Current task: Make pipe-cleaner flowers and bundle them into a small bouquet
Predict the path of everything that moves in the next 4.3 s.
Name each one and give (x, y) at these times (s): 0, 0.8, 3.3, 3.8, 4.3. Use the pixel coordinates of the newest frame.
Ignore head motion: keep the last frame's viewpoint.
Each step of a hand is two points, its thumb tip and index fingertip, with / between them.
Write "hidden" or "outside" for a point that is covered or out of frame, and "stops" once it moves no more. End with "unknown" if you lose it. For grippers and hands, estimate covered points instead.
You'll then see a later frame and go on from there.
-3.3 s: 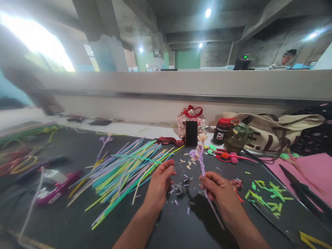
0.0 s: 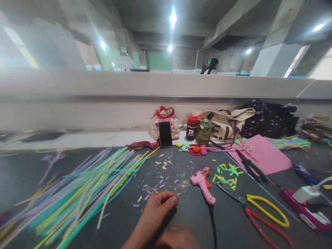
right hand: outside (160, 242)/(154, 245) unknown

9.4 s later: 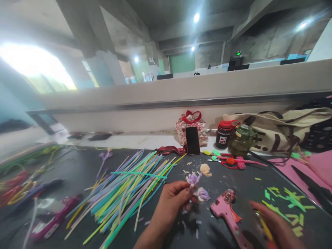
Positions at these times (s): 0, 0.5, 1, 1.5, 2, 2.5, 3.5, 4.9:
scissors with red and yellow handles: hidden (223, 207) (223, 215) (222, 215) (225, 216) (227, 217) (222, 210) (223, 210)
left hand: (194, 188)/(196, 193) (194, 189)/(197, 198) (201, 192)/(200, 207) (200, 193)/(202, 208) (198, 193)/(200, 201) (197, 192)/(199, 195) (193, 195)/(200, 199) (194, 192)/(197, 190)

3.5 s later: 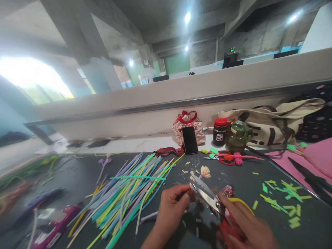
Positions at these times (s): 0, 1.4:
left hand: (190, 194)/(197, 197) (191, 191)/(194, 189)

